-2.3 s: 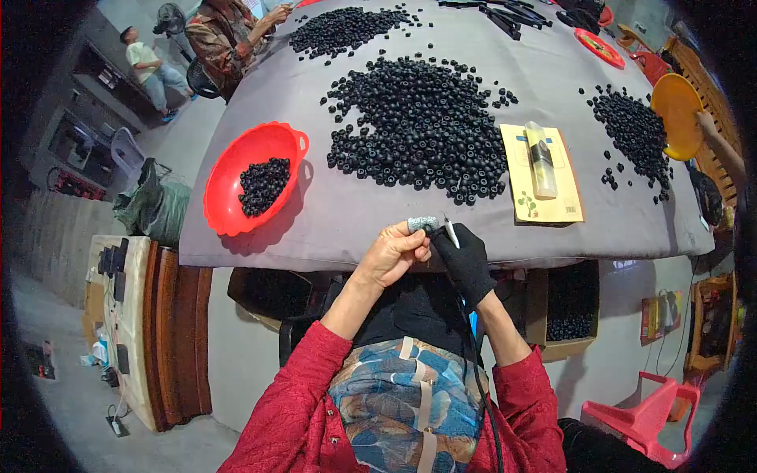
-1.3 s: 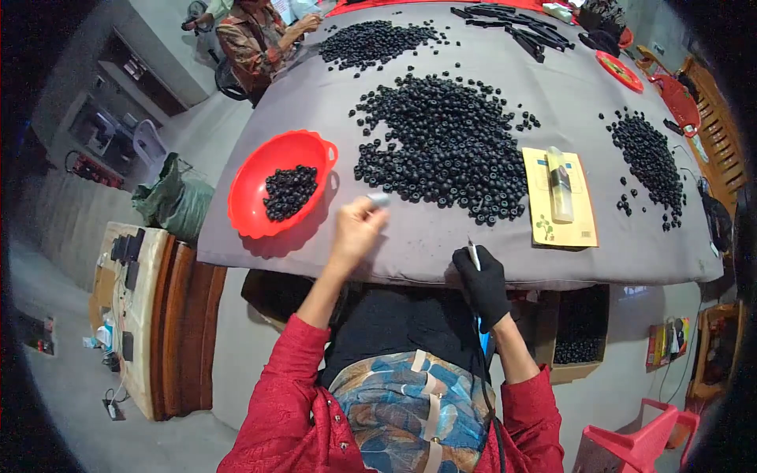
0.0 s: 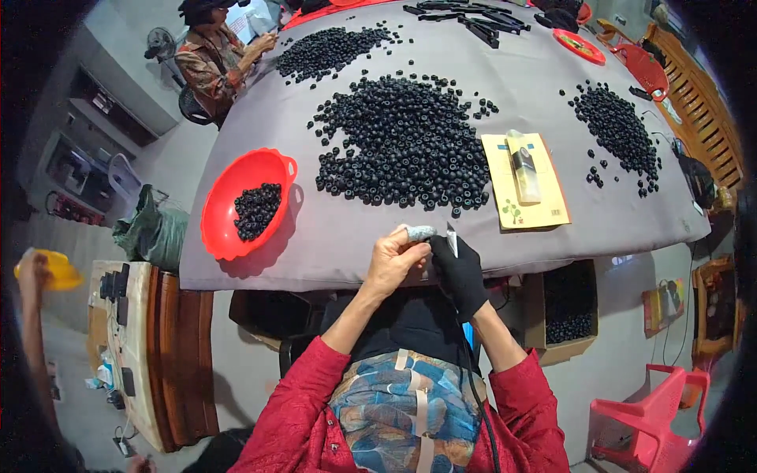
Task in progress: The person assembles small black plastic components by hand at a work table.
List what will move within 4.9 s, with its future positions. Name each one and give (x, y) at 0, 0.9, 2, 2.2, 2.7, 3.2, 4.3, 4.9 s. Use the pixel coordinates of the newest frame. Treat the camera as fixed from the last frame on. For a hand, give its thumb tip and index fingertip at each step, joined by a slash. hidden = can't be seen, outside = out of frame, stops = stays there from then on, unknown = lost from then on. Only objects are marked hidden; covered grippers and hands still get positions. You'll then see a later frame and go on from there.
small silver trimming knife: (453, 241) (447, 244) (418, 256) stops
small black plastic ring: (428, 240) (419, 240) (408, 244) stops
left hand: (428, 246)/(434, 237) (417, 243)/(424, 235) (406, 247)/(412, 237) (404, 247)/(410, 238) (404, 249)/(410, 241) (406, 250)/(410, 242) stops
right hand: (432, 249)/(434, 247) (431, 249)/(428, 251) (419, 263)/(415, 254) stops

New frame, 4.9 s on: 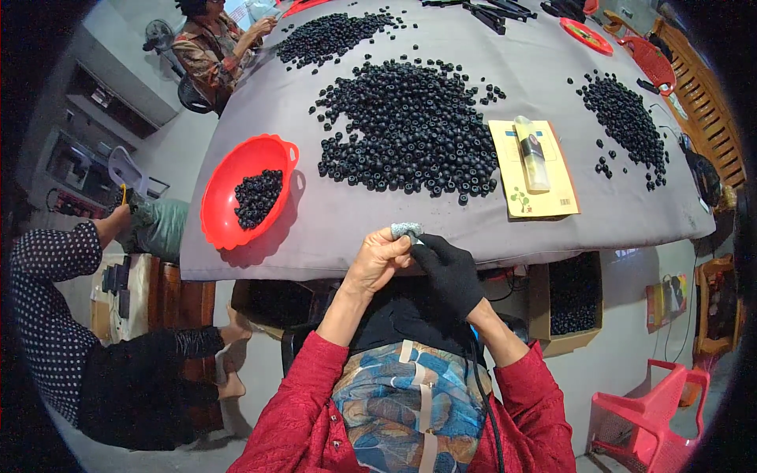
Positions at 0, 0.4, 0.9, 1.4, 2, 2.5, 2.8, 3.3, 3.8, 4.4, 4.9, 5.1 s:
small silver trimming knife: (419, 241) (419, 241) (419, 238) (427, 232) (440, 232) (448, 235) (446, 235) (445, 238) (445, 240) (452, 235) (427, 239) (425, 240)
left hand: (408, 236)/(413, 235) (410, 238)/(415, 236) (410, 238)/(417, 232) (413, 237)/(422, 230) (415, 237)/(423, 234) (312, 194)/(307, 187) (315, 187)/(311, 175) (385, 188)/(376, 180) (385, 194)/(381, 189) (425, 236)/(430, 229) (413, 233)/(419, 225) (414, 234)/(420, 225)
right hand: (422, 250)/(417, 242) (422, 250)/(417, 242) (421, 251)/(417, 242) (432, 247)/(428, 237) (423, 242)/(421, 237) (430, 237)/(433, 246) (431, 249)/(428, 244) (429, 240)/(430, 245) (429, 241)/(430, 246) (436, 239)/(433, 240) (428, 248)/(428, 238) (426, 249)/(425, 237)

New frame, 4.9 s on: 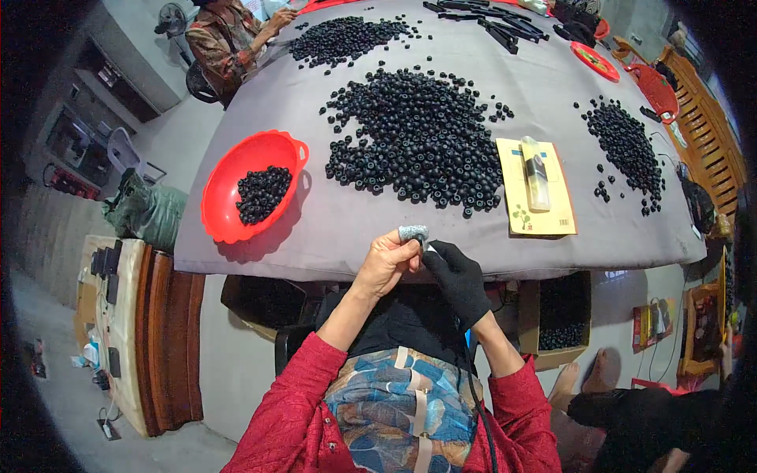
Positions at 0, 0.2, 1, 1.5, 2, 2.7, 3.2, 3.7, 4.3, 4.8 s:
small silver trimming knife: (429, 248) (429, 249) (428, 249) (426, 249) (424, 249) (425, 247) (427, 245) (437, 235) (443, 238) (429, 250)

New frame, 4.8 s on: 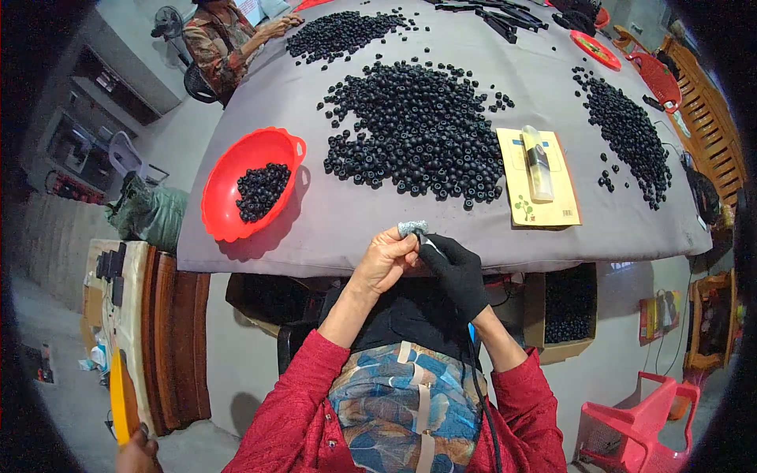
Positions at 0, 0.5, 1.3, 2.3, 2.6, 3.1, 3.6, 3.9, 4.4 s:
small silver trimming knife: (431, 244) (431, 243) (429, 241) (444, 236) (446, 240) (446, 238) stops
small black plastic ring: (418, 233) (419, 233) (421, 236) (424, 238) (425, 237) (425, 240) (426, 237) (396, 228) hidden
left hand: (413, 235)/(417, 235) (414, 236)/(421, 231) (417, 237)/(424, 234) (422, 241)/(426, 243) (419, 238)/(422, 242) (422, 242)/(426, 246) (421, 239)/(425, 241) (395, 232)/(398, 226) (321, 182)/(318, 166)
right hand: (428, 251)/(426, 239) (430, 250)/(425, 240) (430, 249)/(424, 242) (429, 240)/(427, 240) (433, 242)/(430, 240) (432, 242)/(429, 242) (432, 239)/(431, 241) (440, 240)/(441, 246) (437, 240)/(438, 246)

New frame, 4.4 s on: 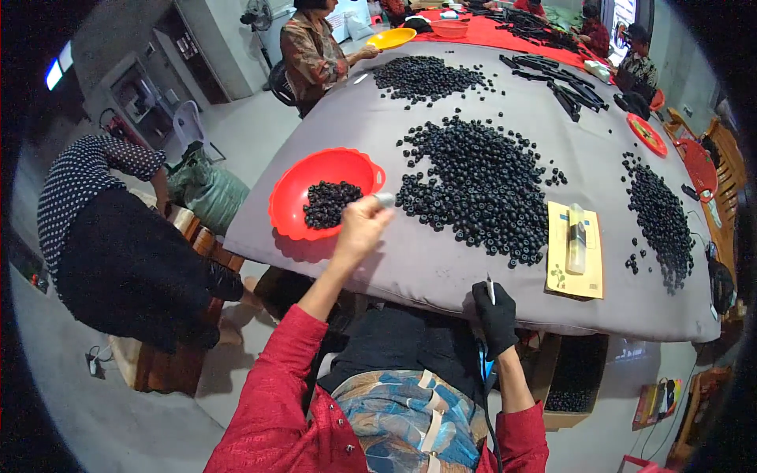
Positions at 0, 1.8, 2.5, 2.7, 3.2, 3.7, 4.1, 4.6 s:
small silver trimming knife: (491, 290) (491, 277) (474, 290) stops
left hand: (391, 213)/(391, 198) (469, 283)/(475, 282) (463, 282)/(471, 275) stops

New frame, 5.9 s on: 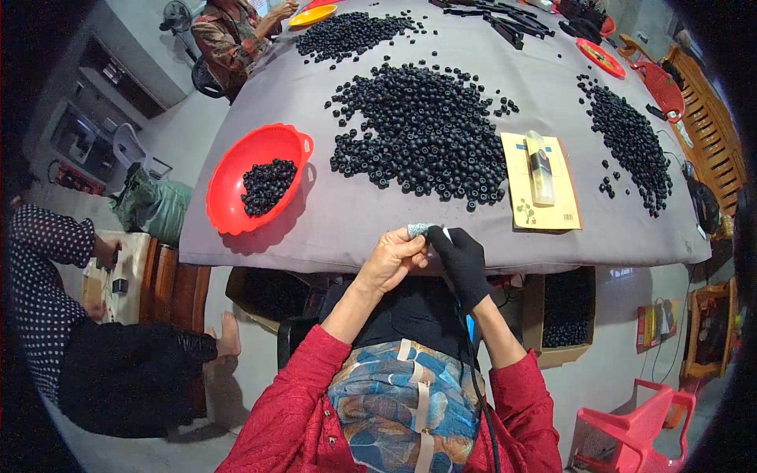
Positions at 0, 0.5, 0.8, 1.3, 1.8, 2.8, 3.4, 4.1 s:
small silver trimming knife: (447, 234) (452, 236) (461, 236) (463, 236) (468, 239) (467, 246) (461, 250) (459, 248)
left hand: (423, 235)/(433, 235) (424, 237)/(430, 237) (430, 236)/(434, 236) (287, 178)/(284, 167) (292, 185)/(297, 173) (326, 228)/(339, 239) (360, 239)/(375, 241) (370, 247)/(385, 258)
right hand: (437, 234)/(434, 238) (435, 242)/(437, 243) (440, 246)/(440, 243) (447, 234)/(446, 246) (450, 237)/(451, 246) (448, 244)/(447, 244) (443, 247)/(442, 246) (440, 248)/(440, 247)

